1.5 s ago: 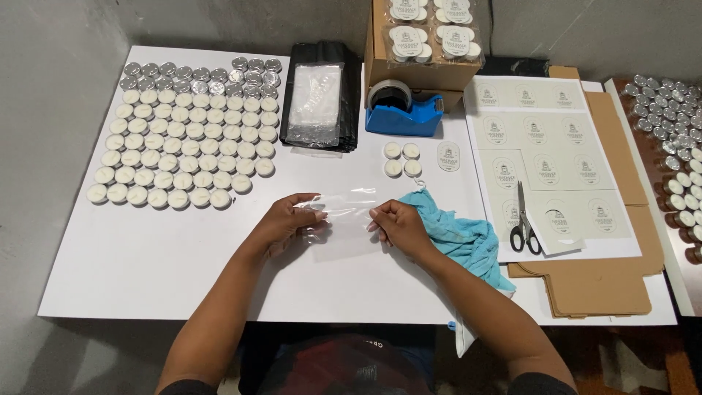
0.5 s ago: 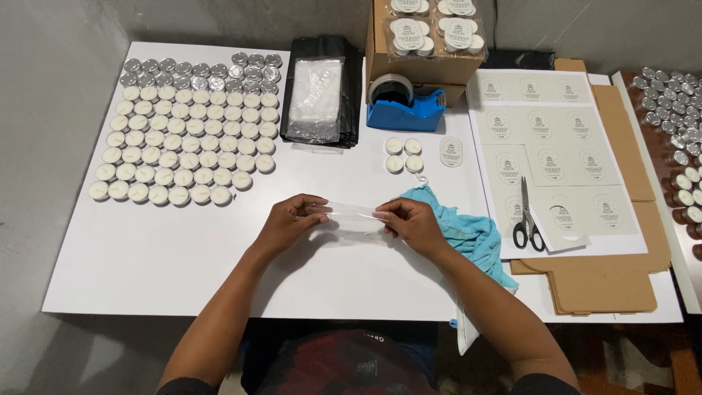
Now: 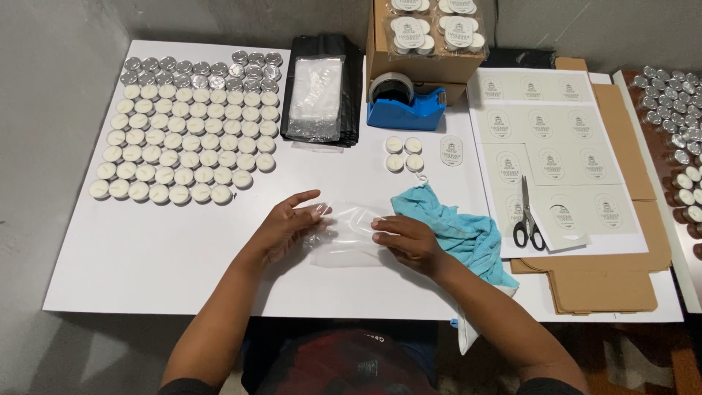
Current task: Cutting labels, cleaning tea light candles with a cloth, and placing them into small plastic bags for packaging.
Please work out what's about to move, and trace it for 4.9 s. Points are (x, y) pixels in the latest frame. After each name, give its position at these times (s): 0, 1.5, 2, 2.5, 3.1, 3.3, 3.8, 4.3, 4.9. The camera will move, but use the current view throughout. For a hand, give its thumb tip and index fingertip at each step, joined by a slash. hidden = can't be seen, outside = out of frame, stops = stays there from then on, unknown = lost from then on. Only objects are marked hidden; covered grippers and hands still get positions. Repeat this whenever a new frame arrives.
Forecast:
small clear plastic bag: (349, 228) (324, 228) (325, 227) (331, 231) stops
white tea light candle: (415, 162) (415, 162) (413, 165) (384, 187) (361, 212) (368, 208) (360, 222) (352, 228) (339, 236)
left hand: (318, 216)/(319, 192) (324, 208)/(325, 195) (323, 203)/(321, 192) (326, 206)/(326, 199) (333, 209)/(334, 203) (333, 210)/(334, 203) (335, 209)/(338, 204) (338, 207)/(340, 202) (344, 212)/(343, 206)
right hand: (380, 237)/(374, 240) (422, 188)/(423, 188) (412, 175)/(423, 162) (388, 195)/(391, 176) (365, 222)/(365, 202) (371, 218)/(372, 198) (363, 231)/(361, 213) (361, 235)/(362, 222) (360, 241)/(351, 244)

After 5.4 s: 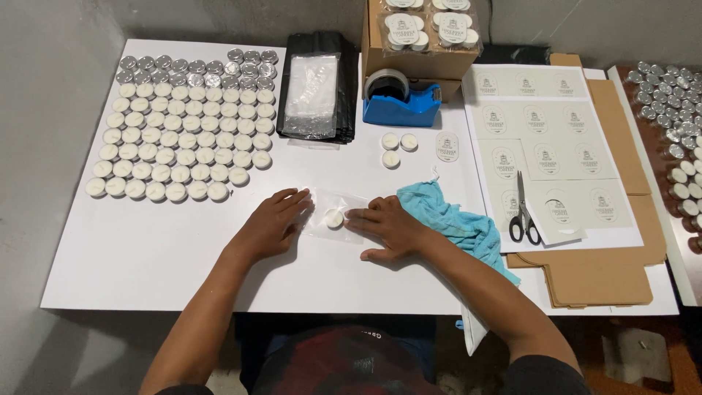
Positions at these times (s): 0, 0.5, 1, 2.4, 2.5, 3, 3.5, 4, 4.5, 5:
white tea light candle: (335, 219) (329, 220) (326, 219) (310, 214) stops
white tea light candle: (392, 159) (392, 159) (392, 159) (392, 159) (392, 159) (392, 159) (390, 159) (381, 201) (360, 212) (358, 210)
left hand: (295, 226)/(309, 206) (299, 227)/(309, 191) (305, 233)/(308, 190) (303, 220)/(308, 198) (305, 220)/(308, 198) (309, 223)/(305, 198) (313, 226)/(305, 194) (313, 224)/(305, 195) (314, 224)/(307, 196) (309, 221)/(305, 194)
right hand: (361, 257)/(346, 226) (354, 265)/(342, 226) (346, 267)/(336, 213) (336, 260)/(321, 217) (336, 260)/(323, 218) (396, 183)/(397, 177) (387, 169)/(401, 155) (380, 212)/(389, 195) (360, 223)/(367, 205) (370, 247)/(368, 227)

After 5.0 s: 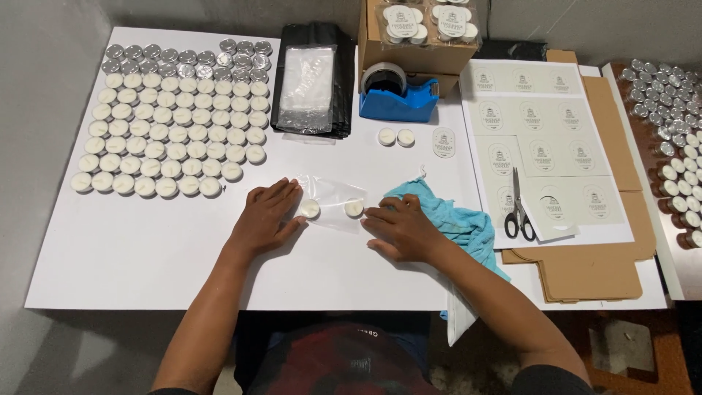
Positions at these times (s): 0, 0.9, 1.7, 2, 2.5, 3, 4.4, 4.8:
white tea light candle: (354, 207) (325, 200) (322, 194) (316, 190) (313, 186) stops
right hand: (367, 245)/(364, 224) (343, 257)/(336, 210) (338, 255)/(331, 204) (335, 259)/(332, 208) (335, 257)/(320, 205) (333, 257)/(315, 207) (406, 150)/(413, 129) (403, 155)/(413, 135)

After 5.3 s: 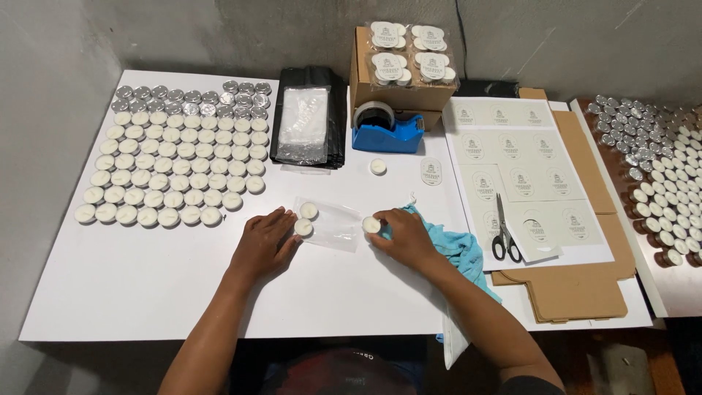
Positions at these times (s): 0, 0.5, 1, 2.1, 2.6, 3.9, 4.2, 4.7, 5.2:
white tea light candle: (371, 225) (350, 235) (338, 237) (316, 233) stops
white tea light candle: (378, 167) (378, 167) (378, 167) (378, 167) (378, 167) (377, 167) (377, 179) (364, 231) (349, 232)
right hand: (370, 237)/(375, 217) (351, 246)/(355, 229) (355, 251)/(352, 246) (339, 283)/(328, 243) (351, 278)/(341, 240) (373, 178)/(383, 159) (376, 189)/(383, 172) (362, 243)/(367, 225) (349, 246)/(359, 227)

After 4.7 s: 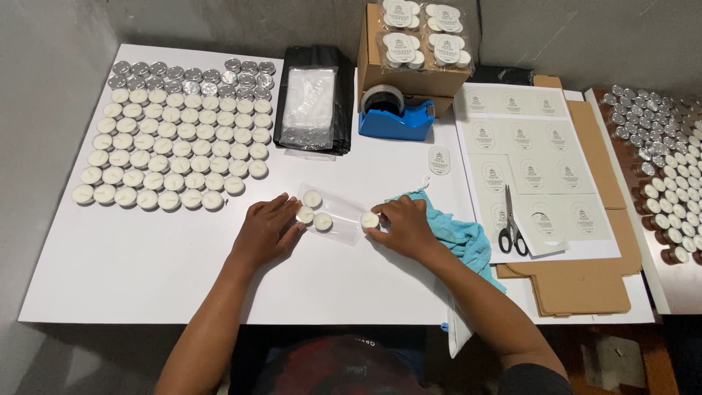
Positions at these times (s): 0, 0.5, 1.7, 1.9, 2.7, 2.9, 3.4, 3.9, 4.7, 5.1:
small clear plastic bag: (331, 215) (330, 215) (331, 215) (331, 214) (329, 217) (328, 215) (328, 218) (336, 225) (343, 228) (349, 218)
white tea light candle: (305, 215) (305, 215) (305, 215) (305, 215) (305, 215) (305, 215) (303, 222) (322, 241) (342, 247) (354, 235)
white tea light candle: (313, 199) (313, 199) (313, 199) (313, 199) (313, 199) (313, 199) (307, 204) (313, 224) (324, 239) (336, 231)
white tea light candle: (322, 222) (322, 222) (322, 222) (322, 222) (322, 222) (322, 222) (322, 224) (339, 232) (348, 230) (357, 217)
white tea light candle: (370, 221) (355, 221) (332, 206) (329, 205) (326, 206) (326, 206) (326, 207) (331, 215) (332, 221) (339, 213)
oval printed paper label: (439, 160) (439, 160) (439, 160) (439, 160) (439, 160) (439, 160) (438, 155) (442, 162) (364, 181) (359, 178)
left hand: (303, 224)/(300, 204) (303, 224)/(300, 203) (303, 225)/(301, 204) (303, 225)/(301, 205) (302, 224)/(298, 203) (282, 217)/(293, 193) (285, 215)/(303, 189) (302, 243)/(300, 217) (325, 254)/(311, 237) (341, 242)/(322, 228)
right hand: (368, 233)/(374, 215) (354, 235)/(365, 216) (354, 241)/(344, 221) (354, 245)/(339, 218) (360, 254)/(340, 228) (392, 201)/(389, 198) (435, 166)/(442, 140) (449, 149)/(448, 145) (374, 171)/(372, 167) (367, 164)/(363, 161)

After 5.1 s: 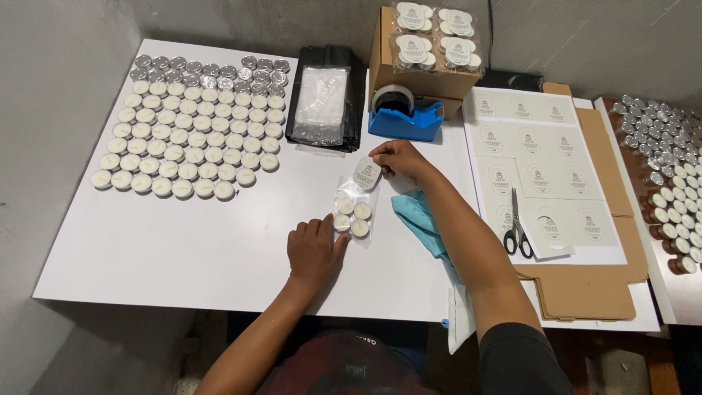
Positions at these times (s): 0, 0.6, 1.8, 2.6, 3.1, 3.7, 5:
oval printed paper label: (366, 173) (360, 192) (357, 201) (358, 200) (360, 202) (362, 206) (358, 210)
left hand: (347, 235)/(328, 220) (354, 233)/(331, 216) (357, 232)/(333, 214) (358, 235)/(344, 218) (357, 232)/(340, 214) (358, 232)/(347, 217) (334, 200)/(328, 195)
right hand: (375, 159)/(371, 157) (362, 173)/(359, 174) (359, 187)/(356, 184) (353, 177)/(356, 185) (353, 172)/(358, 187) (367, 191)/(364, 186) (379, 170)/(380, 162)

